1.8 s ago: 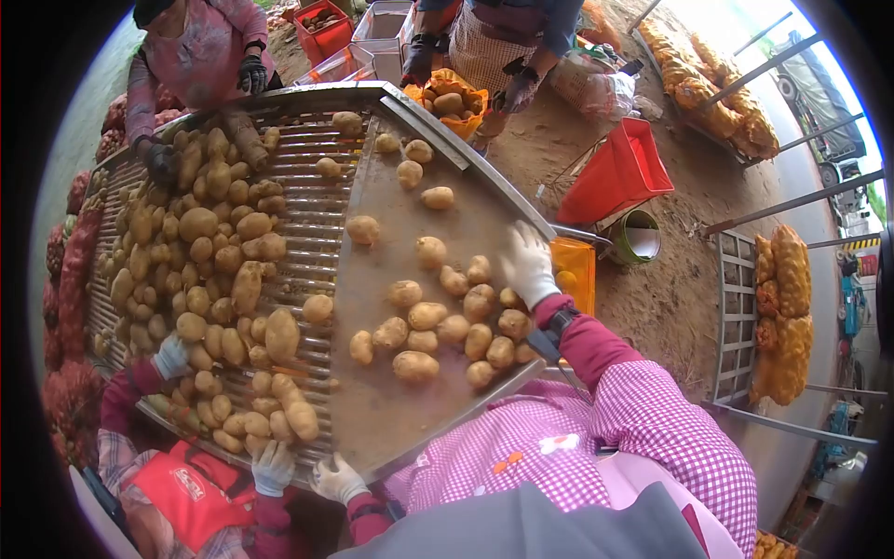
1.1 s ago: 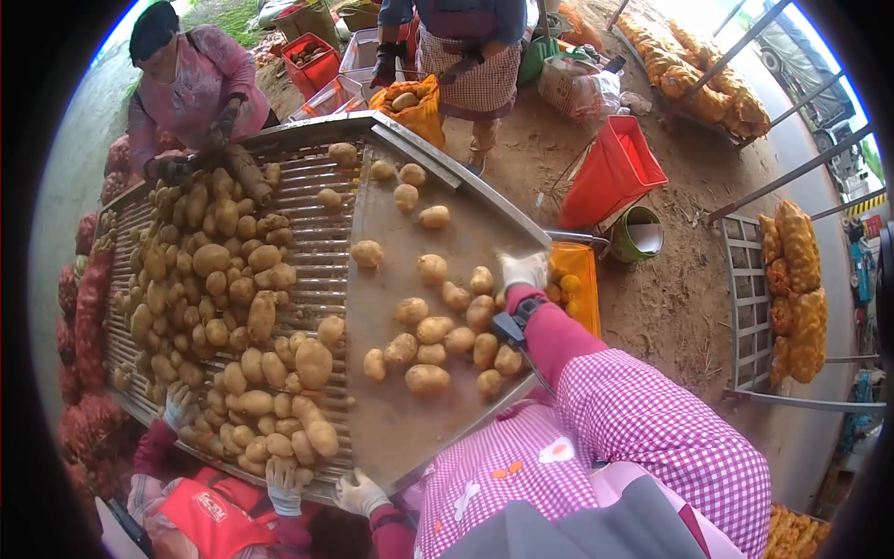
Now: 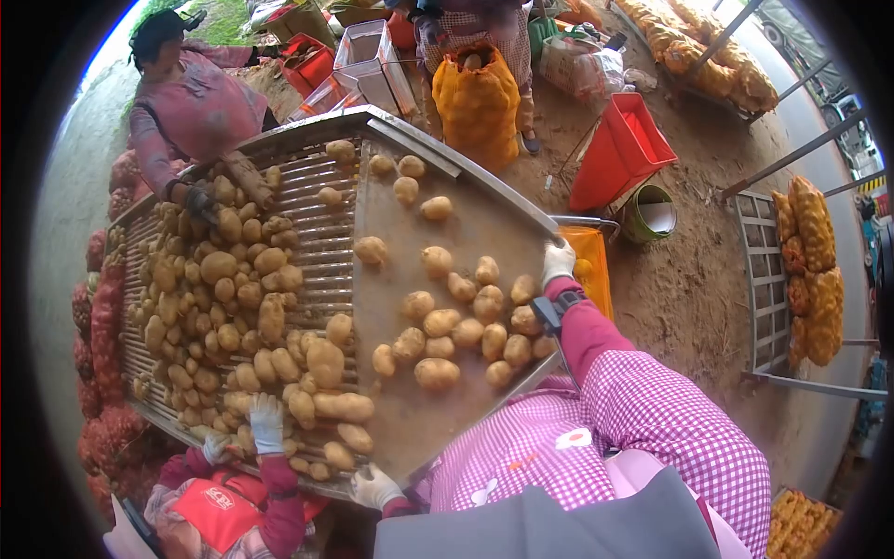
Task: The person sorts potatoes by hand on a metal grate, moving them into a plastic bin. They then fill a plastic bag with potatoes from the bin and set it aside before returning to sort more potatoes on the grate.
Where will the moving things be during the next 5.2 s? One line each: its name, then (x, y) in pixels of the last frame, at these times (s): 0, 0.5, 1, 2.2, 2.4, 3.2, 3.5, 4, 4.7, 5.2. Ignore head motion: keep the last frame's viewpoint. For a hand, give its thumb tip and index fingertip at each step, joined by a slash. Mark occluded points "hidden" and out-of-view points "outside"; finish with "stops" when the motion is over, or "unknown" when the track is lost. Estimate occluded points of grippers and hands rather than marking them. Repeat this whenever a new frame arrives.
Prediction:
small oval potato: (384, 361) (384, 361) (384, 361) (384, 361) (384, 361) (384, 361) (384, 361) (387, 353) (405, 430) (419, 387)
left hand: (372, 465)/(365, 472) (372, 464)/(366, 471) (379, 465)/(367, 472) (381, 462)/(367, 472) (382, 463)/(370, 472) (381, 464)/(368, 472) (382, 454)/(353, 464) (416, 369)/(385, 341) (415, 422)/(407, 416) (439, 375)/(426, 363)
right hand: (544, 238)/(546, 234) (569, 248)/(563, 250) (636, 297)/(639, 301) (542, 239)/(555, 224) (550, 232)/(555, 226) (553, 228)/(555, 224) (548, 231)/(555, 222) (546, 231)/(555, 222) (479, 308)/(467, 288) (451, 331)/(448, 309)

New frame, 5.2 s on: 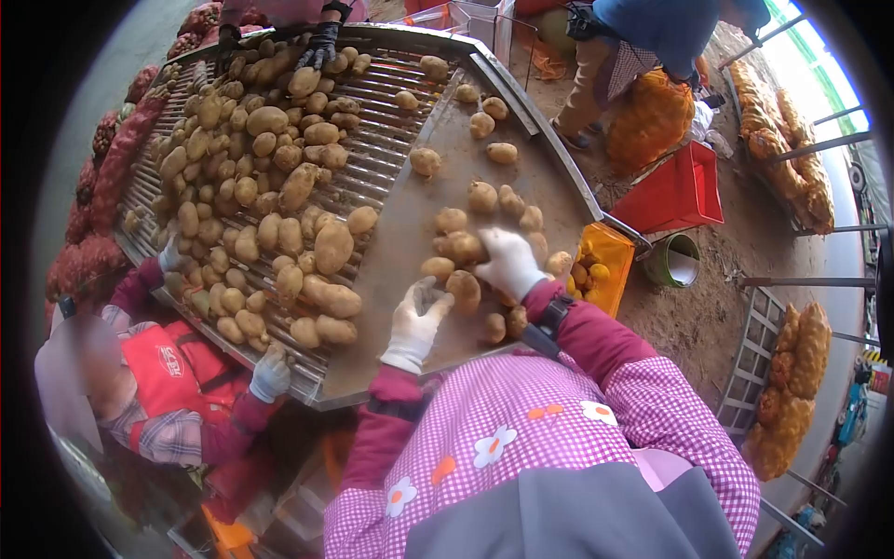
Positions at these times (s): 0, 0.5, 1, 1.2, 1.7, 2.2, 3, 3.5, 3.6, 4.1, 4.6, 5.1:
small oval potato: (426, 298) (450, 339) (415, 346) (426, 323) (439, 328) (439, 328) (439, 328) (492, 327) hidden hidden hidden hidden
plump brown potato: (450, 221) (450, 221) (450, 221) (450, 221) (450, 221) (450, 221) (468, 238) hidden hidden hidden hidden hidden
oblong brown potato: (437, 270) (437, 270) (437, 270) (437, 270) (437, 270) (437, 270) (465, 270) hidden hidden hidden hidden hidden
small round potato: (493, 328) (493, 328) (493, 328) (493, 328) (493, 328) (493, 328) (493, 328) (521, 318) (524, 314) hidden hidden hidden
medium brown potato: (517, 321) (517, 321) (517, 321) (517, 321) (517, 321) hidden hidden (547, 312) (550, 310) hidden hidden hidden
rough round potato: (542, 288) (542, 288) (542, 288) (542, 288) (557, 241) hidden hidden hidden hidden hidden hidden hidden
lumpy potato: (535, 249) (535, 249) (535, 249) (535, 249) (544, 246) (553, 244) (552, 247) hidden hidden hidden hidden hidden
small pale potato: (531, 218) (531, 218) (531, 218) (531, 218) (531, 218) (530, 219) (535, 220) (571, 214) (571, 214) (571, 214) hidden hidden
knobbly potato: (510, 201) (510, 201) (510, 201) (510, 201) (510, 201) (510, 201) (510, 201) (510, 201) (510, 201) (526, 186) (605, 244) hidden
left hand: (447, 297)/(437, 283) (437, 316)/(450, 312) (407, 332)/(397, 320) (369, 342)/(361, 334) (365, 363)/(356, 366) stops
right hand: (474, 263)/(480, 241) (448, 357)/(455, 331) (422, 358)/(427, 339) (453, 319)/(447, 305) (471, 202)/(481, 180) (486, 245)/(478, 231) (461, 268)/(461, 239) (450, 351)/(428, 333) (461, 342)/(446, 330) (497, 243)/(496, 219) (536, 279)/(546, 253) (538, 250)/(539, 234)

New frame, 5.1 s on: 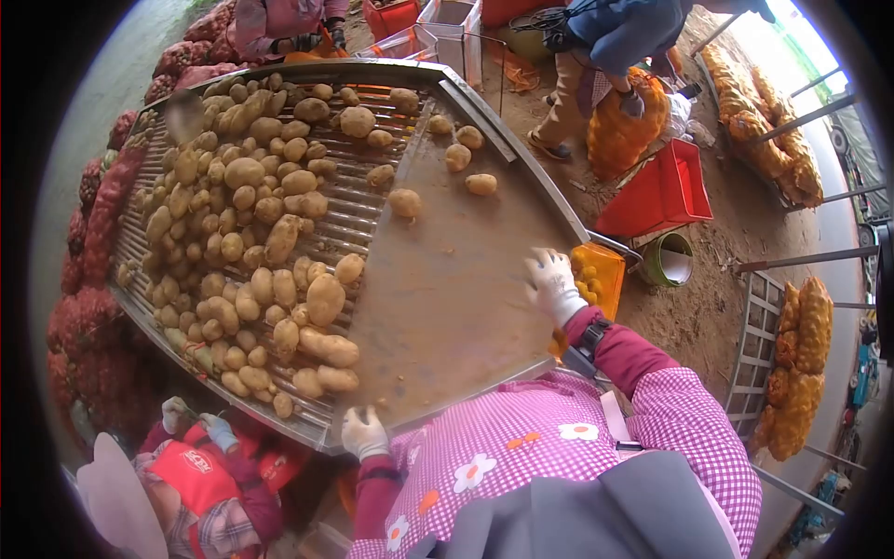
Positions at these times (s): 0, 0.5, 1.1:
oval tan potato: (481, 184) (481, 184) (489, 157)
stubby tan potato: (309, 382) (309, 382) (295, 334)
left hand: (370, 408)/(361, 411) (344, 382)/(316, 377) (296, 321)/(266, 325)
right hand: (526, 283)/(526, 267) (508, 258)/(512, 237) (469, 152)/(478, 134)

